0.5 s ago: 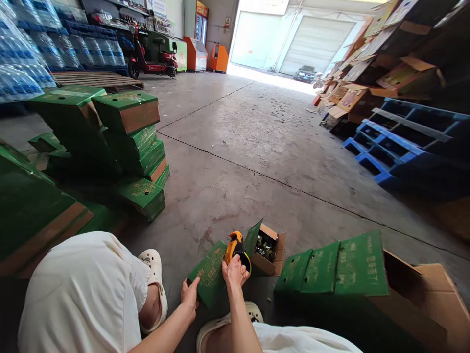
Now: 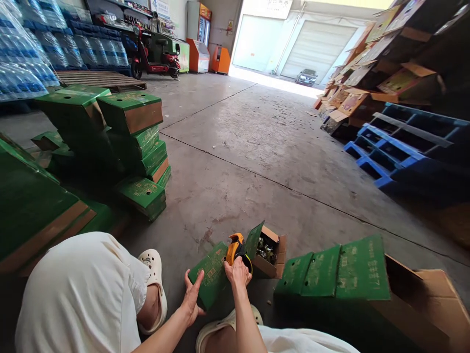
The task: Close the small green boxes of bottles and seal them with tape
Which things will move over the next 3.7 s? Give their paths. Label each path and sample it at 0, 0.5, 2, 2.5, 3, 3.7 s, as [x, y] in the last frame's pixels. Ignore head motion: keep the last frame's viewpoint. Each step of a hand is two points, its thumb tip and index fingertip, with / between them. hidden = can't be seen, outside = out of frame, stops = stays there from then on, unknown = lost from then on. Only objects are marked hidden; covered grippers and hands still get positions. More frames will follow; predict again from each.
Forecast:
small green cardboard box: [210, 276] [210, 263] [171, 199] [142, 188] [137, 189] [135, 187]
orange tape dispenser: [238, 252] [239, 253] [227, 243] [217, 244] [212, 243] [258, 228]
left hand: [198, 269]/[189, 268] [198, 260]/[187, 249] [142, 207]/[177, 190] [142, 209]/[151, 184] [160, 200]/[156, 182] unknown
right hand: [228, 261]/[234, 262] [230, 257]/[234, 263] [223, 247]/[223, 250] [213, 251]/[216, 253] [210, 253]/[214, 256] [247, 236]/[253, 236]

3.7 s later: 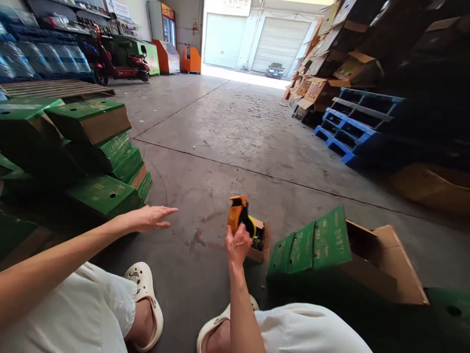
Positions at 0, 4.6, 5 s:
orange tape dispenser: [240, 218] [200, 239] [200, 239]

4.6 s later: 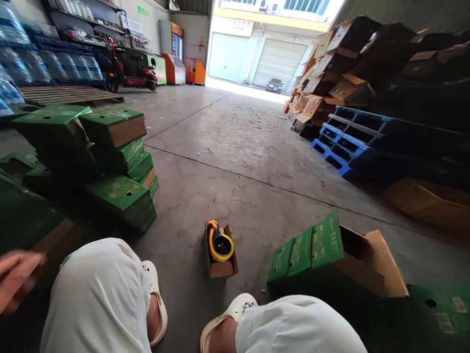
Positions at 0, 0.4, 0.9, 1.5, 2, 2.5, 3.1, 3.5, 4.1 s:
clear plastic water bottle: hidden [261, 278] [225, 222] [219, 243] [214, 261] [218, 254] [208, 230] [224, 251] [228, 242]

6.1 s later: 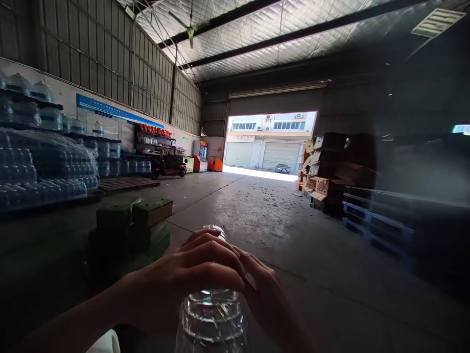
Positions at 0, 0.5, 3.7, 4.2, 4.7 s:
clear plastic water bottle: [211, 299] [213, 300] [213, 335] [208, 325] [204, 317]
left hand: [223, 308]/[245, 290] [225, 304]/[246, 290] outside/[232, 334] unknown
right hand: [231, 268]/[223, 245] [232, 267]/[222, 245] [250, 305]/[237, 268] unknown

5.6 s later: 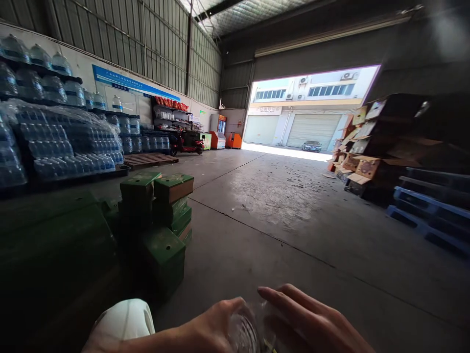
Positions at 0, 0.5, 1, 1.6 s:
clear plastic water bottle: [245, 331] [247, 333] [248, 334] [257, 343]
right hand: [265, 310]/[255, 301] [260, 290]/[267, 296] [256, 284]/[275, 302] [258, 287]/[278, 306]

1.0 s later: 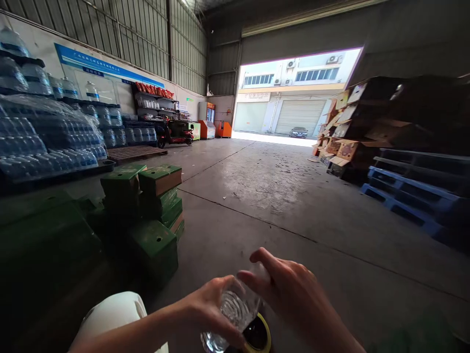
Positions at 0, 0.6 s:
clear plastic water bottle: [235, 309] [242, 315]
left hand: outside/[248, 305] outside/[260, 286]

